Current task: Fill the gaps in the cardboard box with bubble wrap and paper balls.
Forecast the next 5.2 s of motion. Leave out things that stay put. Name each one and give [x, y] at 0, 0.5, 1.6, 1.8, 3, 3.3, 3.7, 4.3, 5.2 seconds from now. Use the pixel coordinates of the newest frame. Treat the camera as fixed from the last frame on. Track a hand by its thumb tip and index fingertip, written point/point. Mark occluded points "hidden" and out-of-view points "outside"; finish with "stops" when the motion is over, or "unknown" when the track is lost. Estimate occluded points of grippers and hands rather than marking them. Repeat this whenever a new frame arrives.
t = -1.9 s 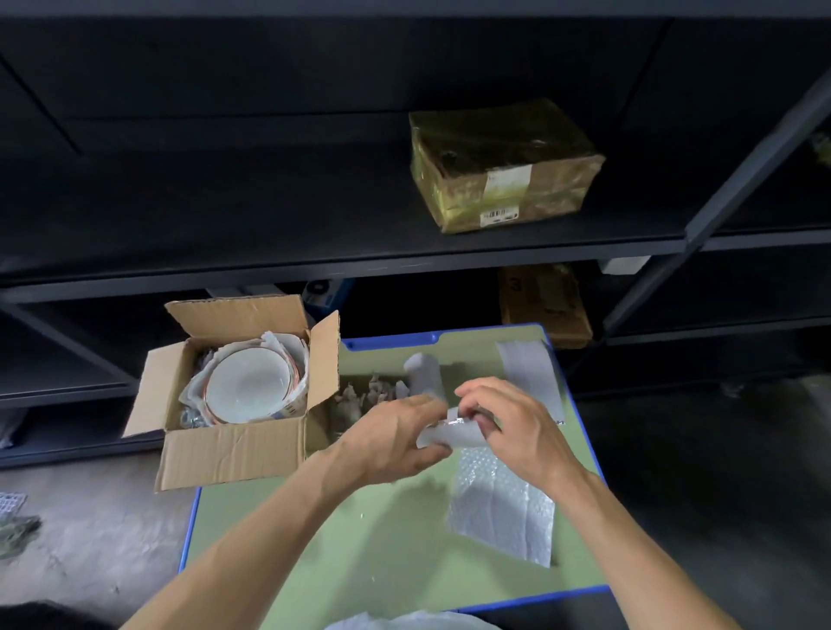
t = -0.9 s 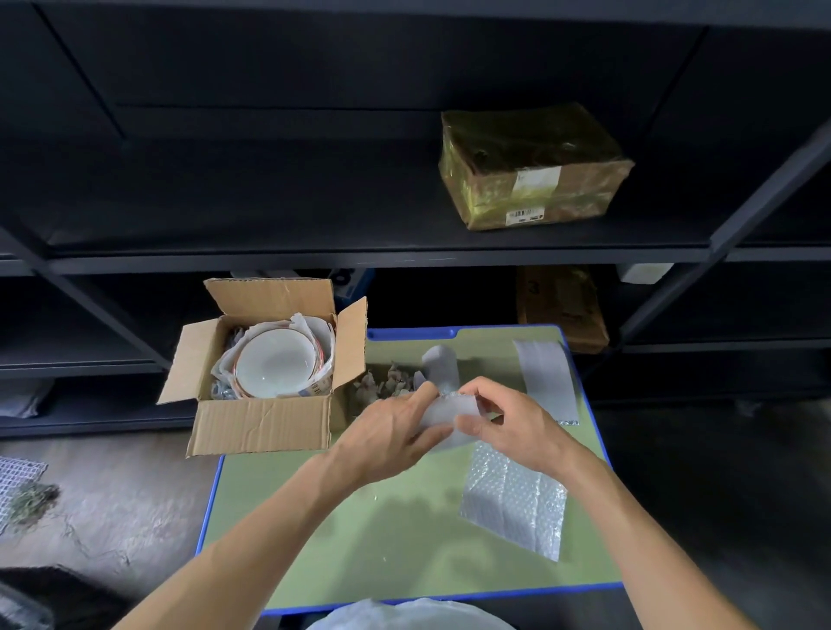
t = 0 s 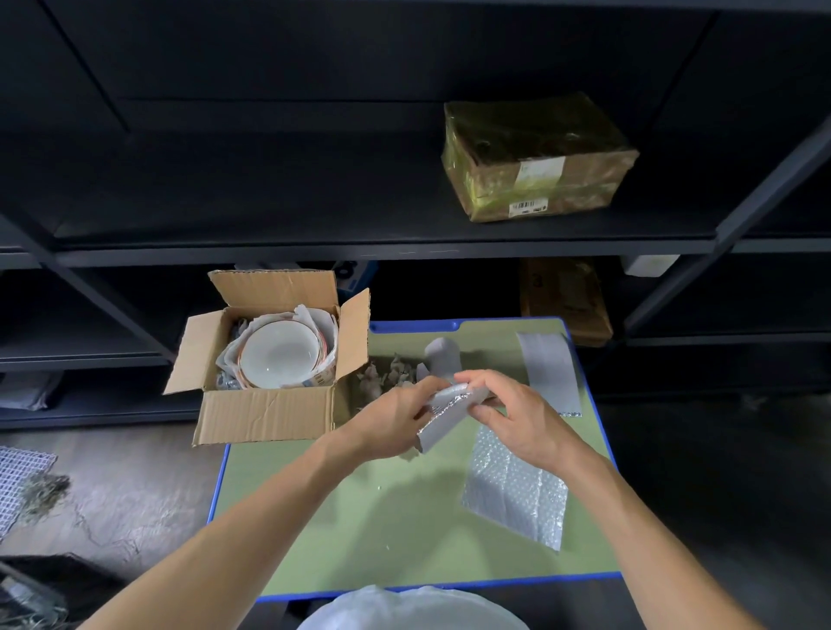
silver bubble wrap piece: [447, 413] [443, 412] [445, 410] [448, 403] [425, 388] [387, 369] [325, 355] [325, 335] [342, 308]
left hand: [429, 414]/[448, 390] [417, 422]/[453, 400] [445, 391]/[433, 390] [441, 391]/[428, 392] [421, 402]/[427, 366] [376, 378]/[381, 363] [318, 363]/[304, 342] [306, 329]/[306, 321] [312, 337]/[323, 323]
right hand: [467, 405]/[457, 396] [464, 402]/[459, 398] [455, 396]/[468, 395] [449, 399]/[454, 382] [434, 377]/[445, 379] [375, 363]/[377, 347] [320, 343]/[309, 334] [306, 351]/[308, 320] [356, 310]/[333, 294]

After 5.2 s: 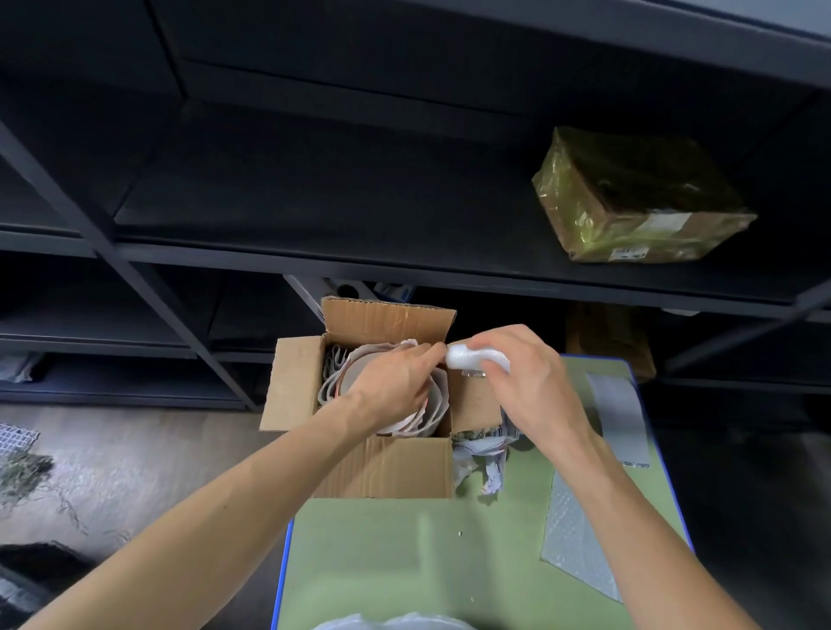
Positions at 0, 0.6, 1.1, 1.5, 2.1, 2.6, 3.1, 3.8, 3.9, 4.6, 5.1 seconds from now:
silver bubble wrap piece: [473, 359] [445, 356] [435, 350] [427, 354] [433, 359] stops
curled silver bubble wrap piece: [522, 395] [522, 395] [522, 395] [522, 395] [522, 395] [522, 395] [522, 395] [522, 395] [522, 395] [554, 402] [598, 459]
left hand: [423, 379]/[436, 366] [409, 370]/[422, 371] [407, 366]/[413, 366] [407, 362]/[410, 367] [410, 363]/[413, 367] [403, 379]/[417, 367] [476, 426]/[477, 430] [560, 455]/[556, 441] [556, 455]/[545, 438] [534, 452]/[534, 416] [602, 457]/[586, 446]
right hand: [496, 366]/[471, 346] [458, 354]/[438, 336] [435, 354]/[427, 327] [430, 362]/[420, 341] [451, 381]/[442, 379] [480, 386]/[471, 384] [517, 420]/[509, 416] [581, 463]/[574, 438] [570, 450]/[570, 431] [582, 423]/[575, 413] [614, 472]/[601, 453]

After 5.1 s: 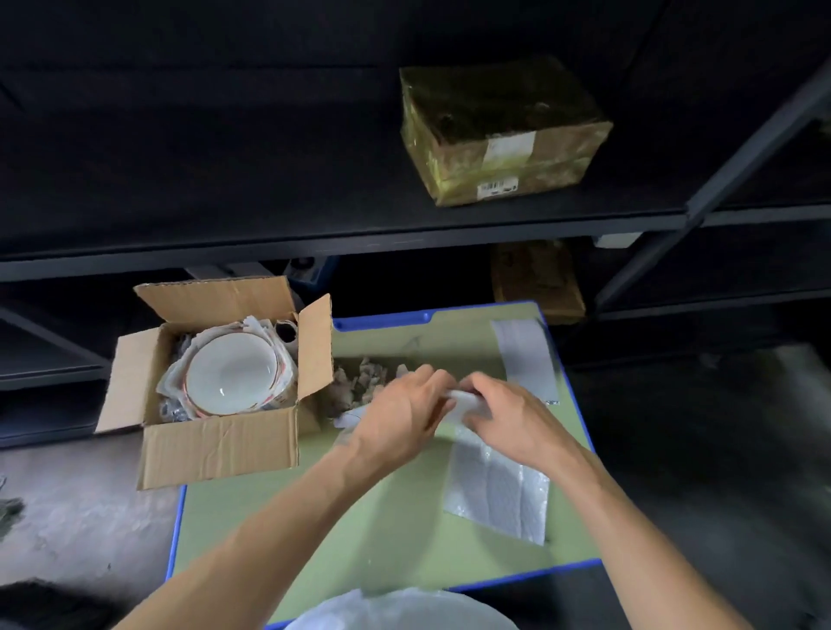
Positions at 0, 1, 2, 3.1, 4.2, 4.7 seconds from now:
curled silver bubble wrap piece: [461, 401] [444, 414] [381, 401] [291, 376] [279, 390] [283, 400]
left hand: [453, 398]/[446, 390] [440, 405]/[429, 417] [364, 394]/[357, 400] [276, 387]/[267, 370] [249, 392]/[260, 385] [257, 387]/[260, 385]
right hand: [472, 411]/[460, 395] [449, 433]/[456, 411] [372, 422]/[378, 382] [284, 372]/[280, 362] [296, 404]/[280, 405] [295, 411]/[290, 426]

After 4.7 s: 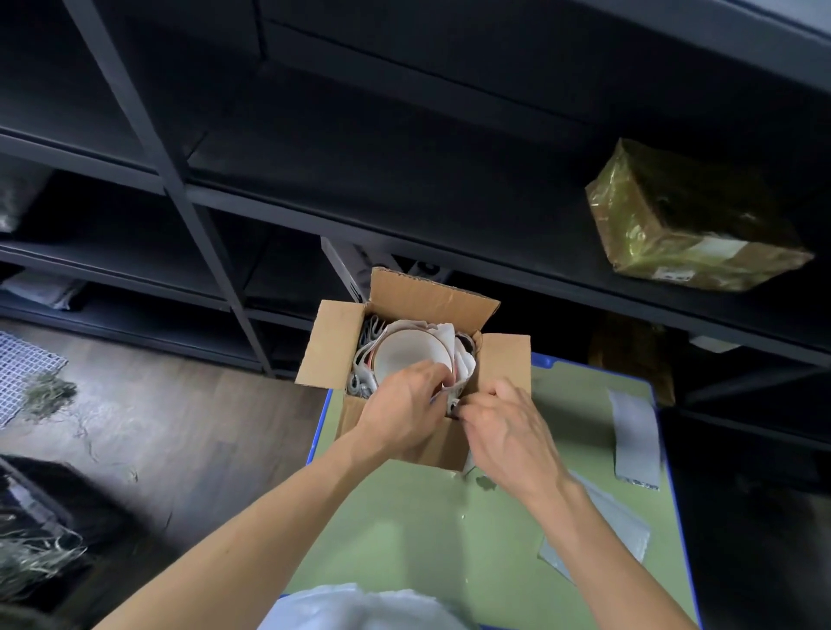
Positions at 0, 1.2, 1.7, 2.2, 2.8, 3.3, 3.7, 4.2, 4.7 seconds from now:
long silver bubble wrap sheet: [636, 438] [636, 438] [636, 438] [636, 436] [623, 438] [614, 455] [610, 480] [612, 493] [609, 485]
left hand: [444, 390]/[444, 388] [531, 426]/[515, 439] [608, 480]/[605, 459] [599, 487]/[602, 458] [632, 466]/[620, 407] [621, 475]/[630, 440] [595, 477]/[603, 475] [613, 490]/[608, 469] [618, 492]/[608, 481]
right hand: [473, 424]/[466, 436] [543, 459]/[536, 460] [638, 493]/[636, 468] [642, 468]/[665, 474] [654, 485]/[666, 487] [632, 468]/[643, 475] [623, 475]/[627, 458] [630, 479]/[631, 460] [627, 493]/[627, 459]

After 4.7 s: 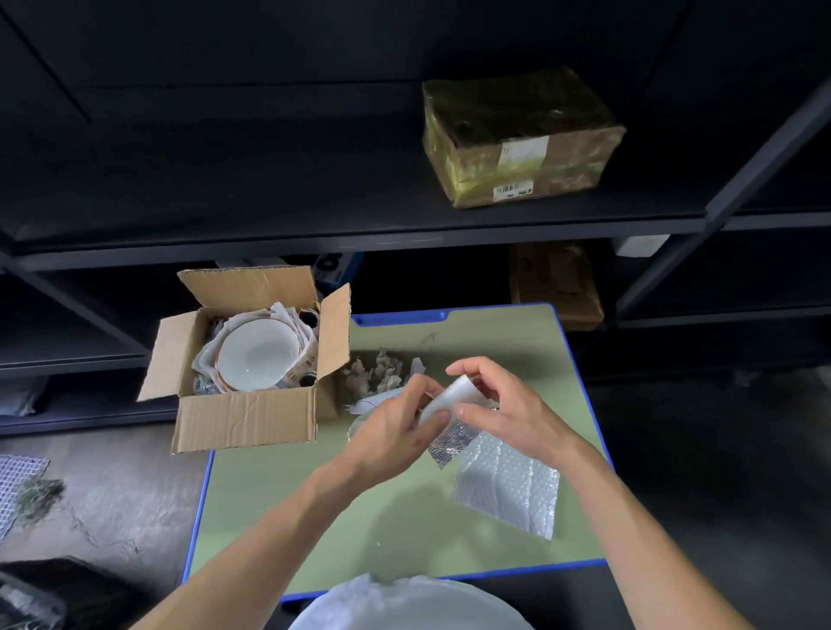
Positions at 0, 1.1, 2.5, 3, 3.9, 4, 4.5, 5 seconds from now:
long silver bubble wrap sheet: [453, 407] [375, 370] [309, 341] [308, 342] [307, 344] [307, 346] [307, 350] [309, 354]
left hand: [448, 410]/[441, 402] [377, 388]/[362, 371] [298, 344]/[284, 353] [288, 346]/[271, 358] [287, 354]/[279, 360] [287, 357]/[281, 360] [284, 355]/[274, 360] [277, 348]/[275, 338]
right hand: [456, 408]/[450, 375] [378, 383]/[377, 369] [330, 326]/[306, 342] [314, 349]/[311, 351] [309, 353]/[305, 339] [316, 353]/[308, 344] stops

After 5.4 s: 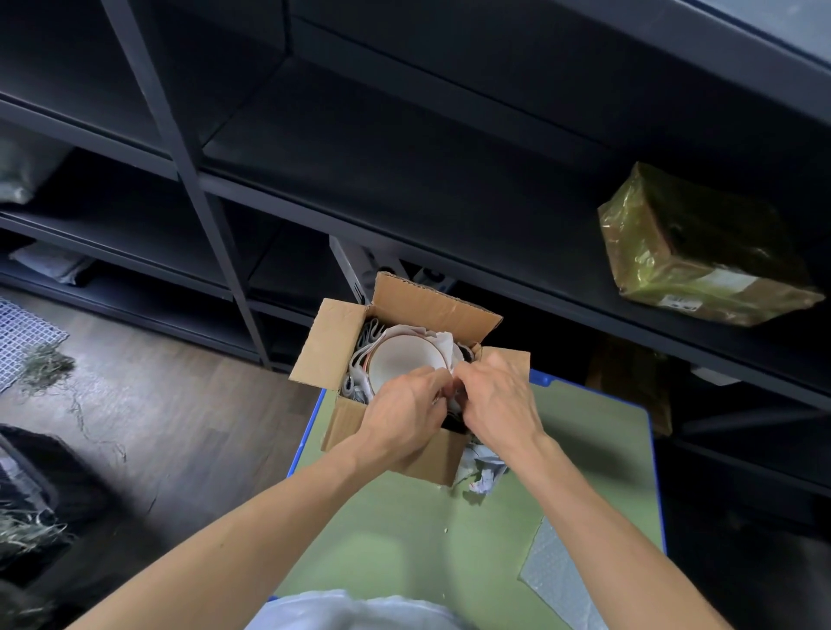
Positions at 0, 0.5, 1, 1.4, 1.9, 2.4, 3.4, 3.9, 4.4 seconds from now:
crumpled bluish-white paper: [486, 466] [486, 466] [486, 466] [486, 466] [486, 466] [486, 466] [500, 465] [509, 478] [531, 479]
small crumpled cream paper: [465, 473] [465, 473] [465, 473] [465, 473] [465, 473] [465, 473] [465, 473] [465, 473] [482, 498]
left hand: [438, 397]/[443, 396] [451, 406]/[452, 403] [436, 408]/[449, 412] [441, 406]/[449, 408] [458, 396]/[465, 376] [455, 406]/[457, 399] [477, 525]/[476, 494] [465, 495]/[456, 460] [481, 498]/[468, 479]
right hand: [477, 406]/[468, 400] [477, 398]/[461, 390] [469, 399]/[456, 402] [479, 396]/[463, 395] [479, 410]/[476, 400] [493, 419]/[485, 411] [510, 497]/[503, 461] [522, 513]/[520, 491] [565, 526]/[547, 502]

